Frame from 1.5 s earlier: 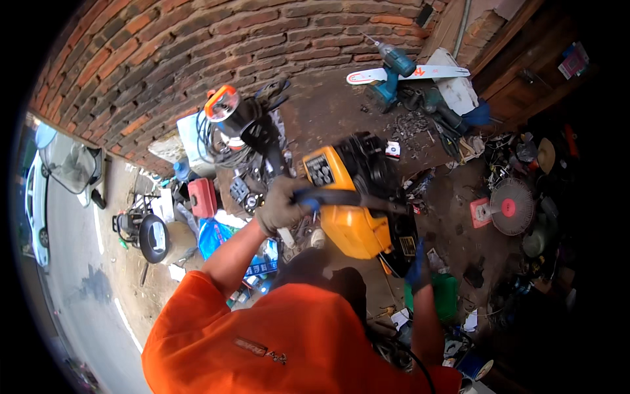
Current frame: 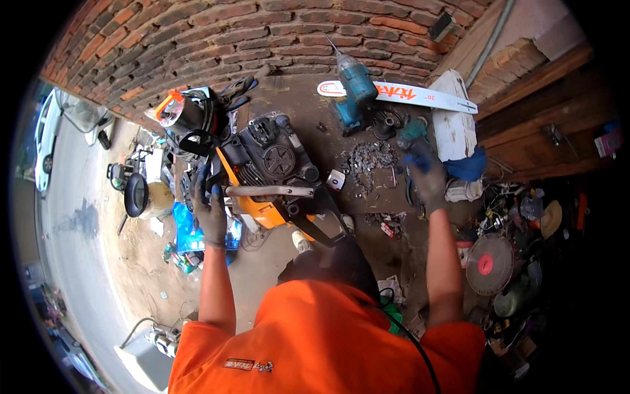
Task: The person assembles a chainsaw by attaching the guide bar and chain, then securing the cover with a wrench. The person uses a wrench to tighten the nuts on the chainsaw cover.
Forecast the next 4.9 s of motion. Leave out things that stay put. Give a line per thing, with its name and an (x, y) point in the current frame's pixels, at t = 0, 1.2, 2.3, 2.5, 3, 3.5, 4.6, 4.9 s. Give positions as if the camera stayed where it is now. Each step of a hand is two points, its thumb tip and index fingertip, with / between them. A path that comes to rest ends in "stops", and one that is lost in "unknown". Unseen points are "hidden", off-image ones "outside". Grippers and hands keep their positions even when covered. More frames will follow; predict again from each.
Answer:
white guide bar with orange lettering: (399, 94) (450, 40) (479, 141) (430, 108) (239, 29) (235, 34) (224, 54) (224, 64)
left hand: (214, 185)/(206, 168) (250, 146)/(237, 124) (111, 179)/(121, 167) (144, 270)/(138, 272) (196, 219)/(181, 200) (231, 183)/(222, 163) (252, 182)/(247, 170) (254, 184)/(249, 172)
right hand: (407, 164)/(417, 150) (438, 42)/(438, 33) (470, 144)/(466, 120) (426, 103)/(424, 86) (224, 48)/(250, 40) (230, 60)/(272, 36) (224, 73)/(255, 50) (227, 86)/(261, 62)

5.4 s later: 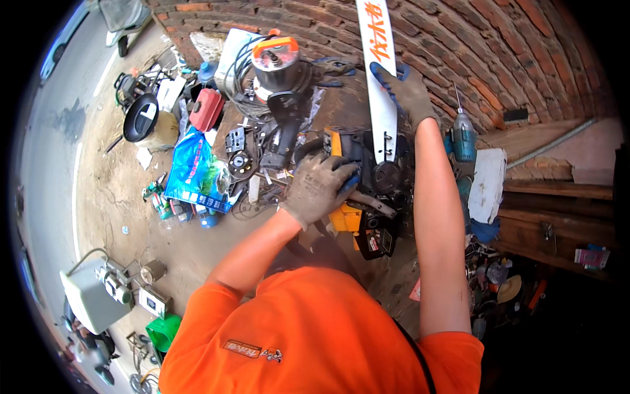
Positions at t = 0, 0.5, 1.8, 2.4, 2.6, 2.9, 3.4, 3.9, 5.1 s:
metal saw chain loop: (431, 199) (431, 199) (459, 207) (483, 251) (398, 273) (262, 290) (239, 302) (225, 281) (215, 321)
left hand: (354, 182)/(354, 168) (343, 180)/(348, 163) (422, 185)/(418, 176) (429, 230)/(432, 218) (305, 221)/(308, 211) (178, 272)/(186, 258) (200, 282)/(207, 265) (197, 279)/(199, 265) (174, 264)/(165, 247)
right hand: (382, 72)/(398, 75) (470, 212)/(469, 209) (455, 203)/(457, 195) (509, 229)/(505, 221) (458, 237)/(455, 234) (399, 227)/(390, 224) (312, 226)/(297, 226) (314, 218)/(303, 217) unknown

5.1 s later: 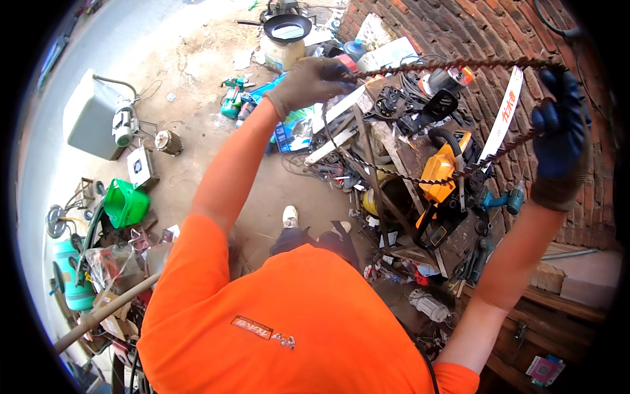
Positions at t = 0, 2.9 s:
metal saw chain loop: (438, 118) (514, 108)
left hand: (350, 91)/(352, 78) (478, 135)/(479, 135)

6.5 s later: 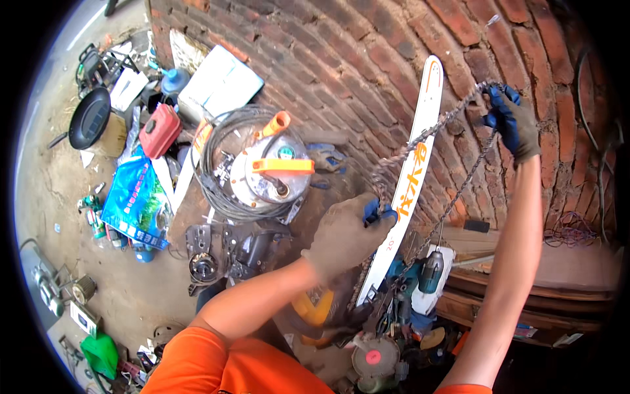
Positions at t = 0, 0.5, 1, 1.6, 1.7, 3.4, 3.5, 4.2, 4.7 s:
white guide bar with orange lettering: (414, 172) (411, 185) (408, 179) (407, 178) (407, 177) (389, 174) (387, 174) (390, 182) (393, 188)
metal saw chain loop: (438, 163) (412, 181) (406, 177) (406, 176) (405, 175) (367, 176) (363, 177) (370, 193) (369, 199)
left hand: (388, 218)/(375, 208) (416, 143)/(398, 135) (412, 110)/(402, 114) (411, 109)/(400, 114) (412, 109)/(399, 113) (422, 110)/(414, 107) (420, 109)/(412, 105) (372, 227)/(364, 229) (364, 242)/(362, 220)
right hand: (492, 88)/(485, 87) (441, 62)/(441, 64) (432, 59)/(432, 62) (429, 52)/(435, 63) (430, 52)/(434, 63) (437, 65)/(442, 61) (433, 65)/(437, 61) (420, 122)/(420, 109) (407, 150)/(407, 134)

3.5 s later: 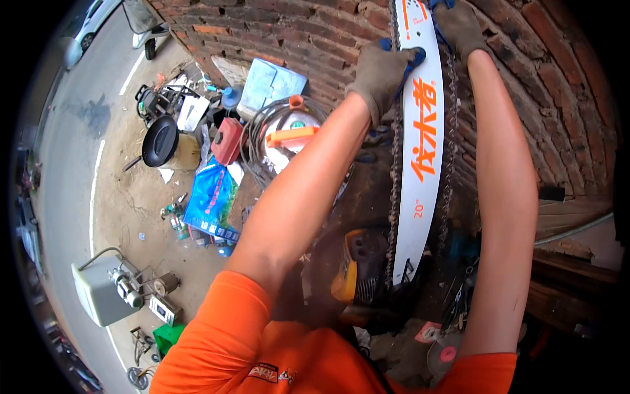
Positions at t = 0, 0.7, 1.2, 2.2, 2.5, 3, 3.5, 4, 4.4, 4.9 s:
white guide bar with orange lettering: (423, 133) (431, 142) (435, 148) (433, 152) (434, 154) (435, 152) (442, 145) (442, 144) (437, 144) (432, 147)
metal saw chain loop: (398, 140) (400, 154) (400, 160) (397, 167) (398, 171) (396, 169) (409, 157) (414, 153) stops
left hand: (420, 50)/(416, 52) (401, 187)/(396, 192) (394, 205)/(395, 183) (379, 249)/(380, 231) (387, 260)/(386, 239) (383, 266)/(381, 245) (397, 254)/(398, 236) (405, 245)/(400, 222) (425, 185)/(408, 171) (434, 156)/(424, 143)
right hand: (432, 8)/(439, 4) (438, 68)/(438, 57) (433, 102)/(433, 86) (423, 93)/(422, 76) (422, 91)/(421, 73) (420, 81)/(419, 63) (418, 65)/(417, 47) (419, 55)/(417, 38) (419, 52)/(417, 34) (460, 159)/(457, 132)

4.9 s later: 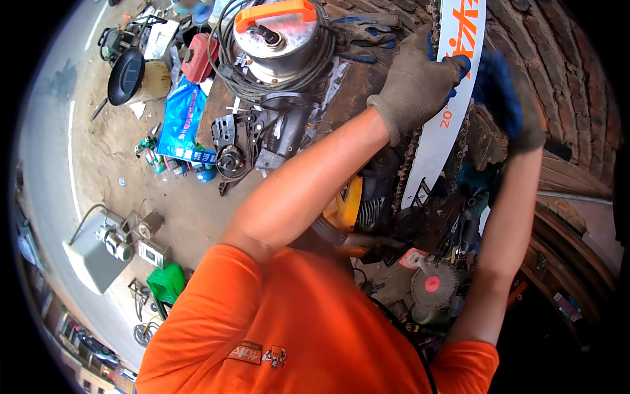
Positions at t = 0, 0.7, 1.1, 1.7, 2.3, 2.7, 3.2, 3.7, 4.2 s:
white guide bar with orange lettering: (459, 54) (482, 68) (485, 65) (460, 52) (455, 36) stops
metal saw chain loop: (434, 54) (464, 76) (413, 85) (365, 75) (405, 36) (417, 23) (419, 2) (425, 32) (428, 34)
left hand: (463, 63)/(448, 47) (496, 71)/(467, 50) (416, 168)/(403, 148) (401, 94)/(399, 85) (448, 14)/(426, 16) (460, 24)/(422, 6) outside outside outside
right hand: (487, 78)/(486, 49) (472, 120)/(468, 102) (475, 120)/(470, 98) (458, 109)/(454, 91) (467, 77)/(493, 45) outside unknown

